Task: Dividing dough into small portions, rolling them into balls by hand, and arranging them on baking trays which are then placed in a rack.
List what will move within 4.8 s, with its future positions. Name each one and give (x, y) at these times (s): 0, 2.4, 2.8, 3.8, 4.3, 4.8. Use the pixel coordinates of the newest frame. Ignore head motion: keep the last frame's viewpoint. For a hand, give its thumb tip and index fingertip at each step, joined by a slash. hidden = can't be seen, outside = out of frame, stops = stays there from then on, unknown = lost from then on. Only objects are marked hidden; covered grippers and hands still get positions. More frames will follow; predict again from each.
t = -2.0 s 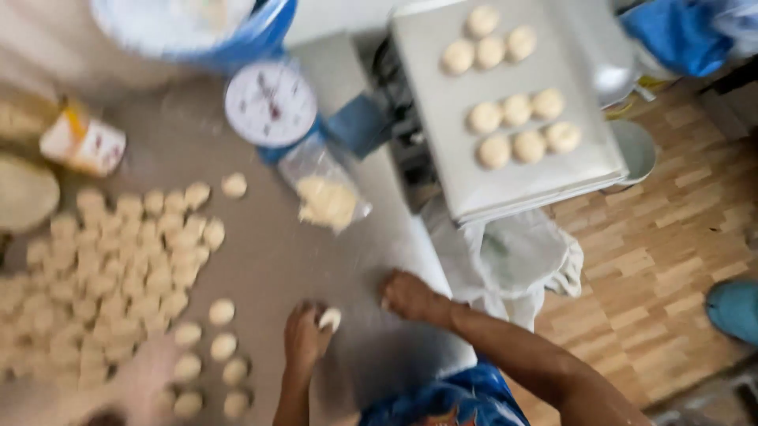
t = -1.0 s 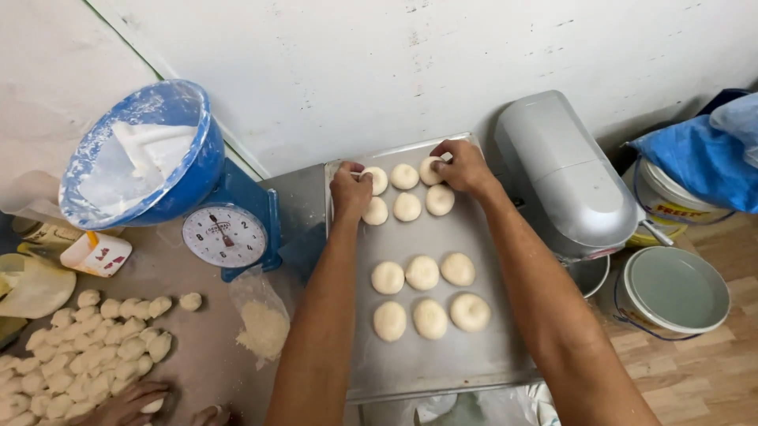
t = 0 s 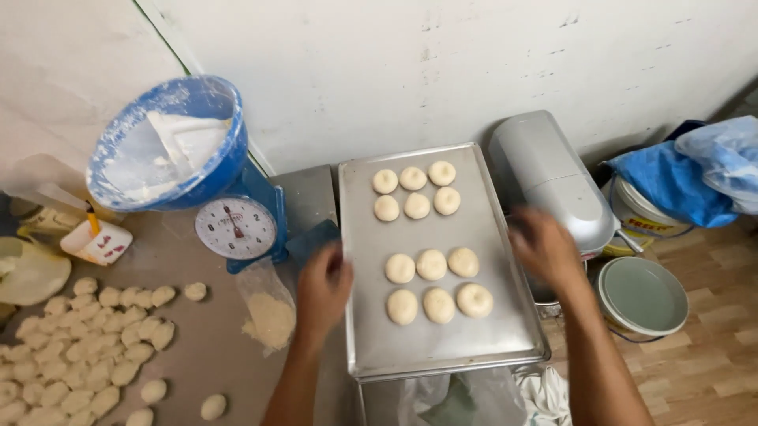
metal baking tray: (436, 260) outside hidden hidden hidden hidden
left hand: (351, 261)/(348, 254) outside outside unknown

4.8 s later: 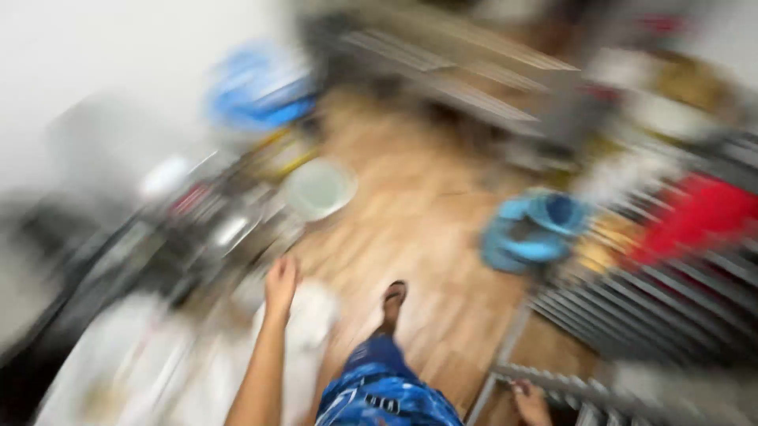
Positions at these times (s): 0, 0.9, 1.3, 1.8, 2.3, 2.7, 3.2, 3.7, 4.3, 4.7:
left hand: (292, 267)/(295, 263) outside outside outside outside outside outside outside outside outside
right hand: (510, 385)/(504, 381) outside outside outside outside outside outside outside outside outside

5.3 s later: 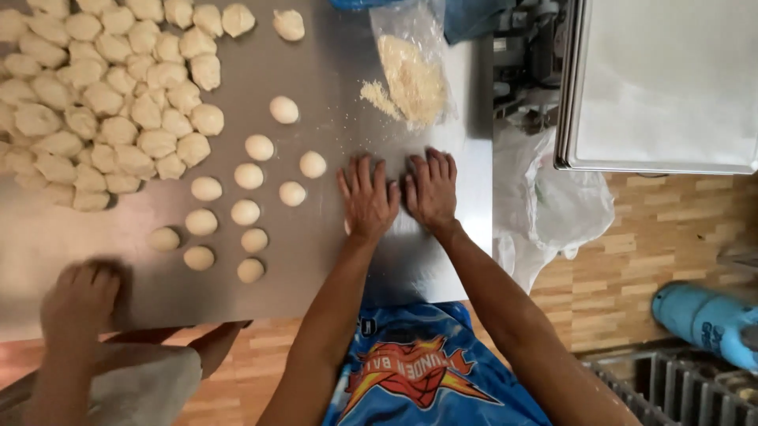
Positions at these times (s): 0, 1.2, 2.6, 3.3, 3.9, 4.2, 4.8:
dough ball: (355, 222) (660, 96) (681, 102) (670, 100) stops
dough ball: (426, 204) outside (677, 49) stops
dough ball: (291, 193) (291, 193) (291, 193) (291, 187) (301, 203) (318, 148) (347, 102)
dough ball: (313, 164) (313, 164) (313, 164) (313, 164) (357, 148) (371, 67) (421, 117)
left hand: (393, 184)/(382, 163) (691, 100)/(688, 79) (693, 155)/(707, 104) (323, 203)/(301, 187) (309, 201)/(286, 197) (315, 150)/(303, 128) (346, 104)/(338, 79)
right hand: (410, 175)/(414, 157) outside (687, 50)/(695, 21) (382, 153)/(371, 131) (350, 146)/(351, 129) (368, 83)/(368, 56) (427, 123)/(431, 96)

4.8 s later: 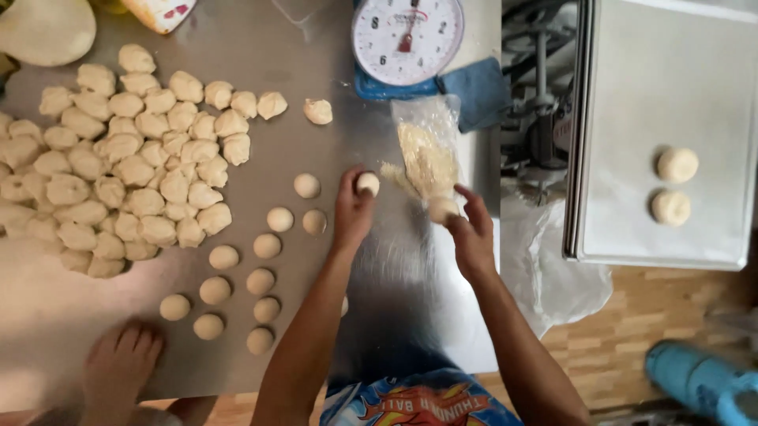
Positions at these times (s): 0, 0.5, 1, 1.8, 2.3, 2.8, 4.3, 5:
dough ball: (367, 183) (396, 261) (382, 253) (425, 258) (669, 96) (670, 86) (681, 90) (677, 84)
dough ball: (443, 211) (450, 275) (444, 256) (497, 322) (676, 340) outside (685, 40) (685, 40)
left hand: (371, 193)/(365, 169) (400, 274)/(399, 247) (421, 218)/(408, 194) (436, 268)/(424, 256) (699, 102)/(688, 95) (714, 87)/(695, 65) (730, 116)/(736, 91) (342, 295)/(325, 286)
right hand: (450, 219)/(453, 193) (442, 286)/(453, 262) (429, 236)/(436, 217) (500, 335)/(501, 319) (683, 351)/(686, 339) outside outside (411, 266)/(397, 248)

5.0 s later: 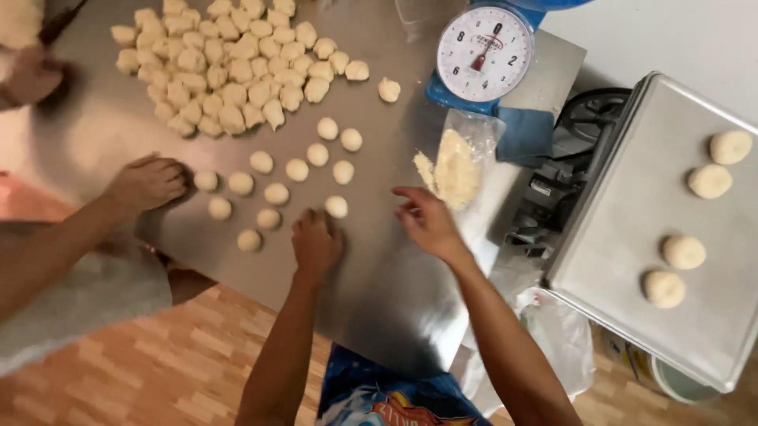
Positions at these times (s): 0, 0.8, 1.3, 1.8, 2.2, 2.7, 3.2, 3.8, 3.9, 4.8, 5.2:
dough ball: (327, 250) (333, 257) (421, 183) (400, 225) (383, 239) (379, 230) (382, 246) (688, 156) (689, 153) (684, 160) (682, 163)
dough ball: (342, 172) (413, 171) (440, 244) (446, 270) (438, 271) (439, 254) (428, 283) outside (754, 194) (757, 195) (753, 202)
left hand: (334, 230)/(325, 217) (346, 259)/(331, 245) (421, 197)/(426, 173) (401, 228)/(410, 216) (385, 251)/(395, 220) (429, 215)/(431, 194) (384, 249)/(382, 239) (686, 148)/(689, 130) (689, 144)/(690, 128) (719, 201)/(713, 164) (500, 202)/(503, 193)
right hand: (401, 211)/(397, 190) (399, 173)/(409, 162) (430, 235)/(447, 237) (432, 266)/(453, 257) (430, 272)/(452, 254) (446, 220)/(456, 210) (428, 289)/(434, 281) outside outside outside/(755, 193) (740, 239)/(738, 220)

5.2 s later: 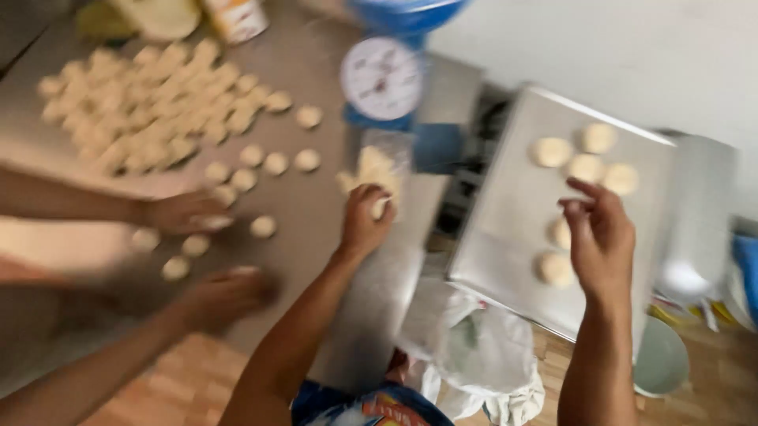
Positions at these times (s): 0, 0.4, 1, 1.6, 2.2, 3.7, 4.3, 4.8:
dough ball: (263, 226) (267, 229) (273, 233) (356, 208) (342, 239) (353, 257) (522, 145) (563, 127)
dough ball: (307, 160) (307, 160) (372, 198) (391, 235) (389, 297) (377, 300) (611, 217) (659, 157)
left hand: (390, 203)/(392, 194) (277, 228)/(275, 213) (280, 240)/(273, 227) (356, 219)/(361, 198) (345, 251)/(349, 227) (348, 268)/(357, 247) (520, 149)/(521, 129) (568, 123)/(567, 111)
right hand: (568, 206)/(566, 190) (305, 170)/(306, 148) (349, 199)/(366, 186) (376, 225)/(388, 222) (372, 292)/(396, 282) (376, 301)/(375, 290) (616, 227)/(632, 208) (672, 155)/(686, 141)

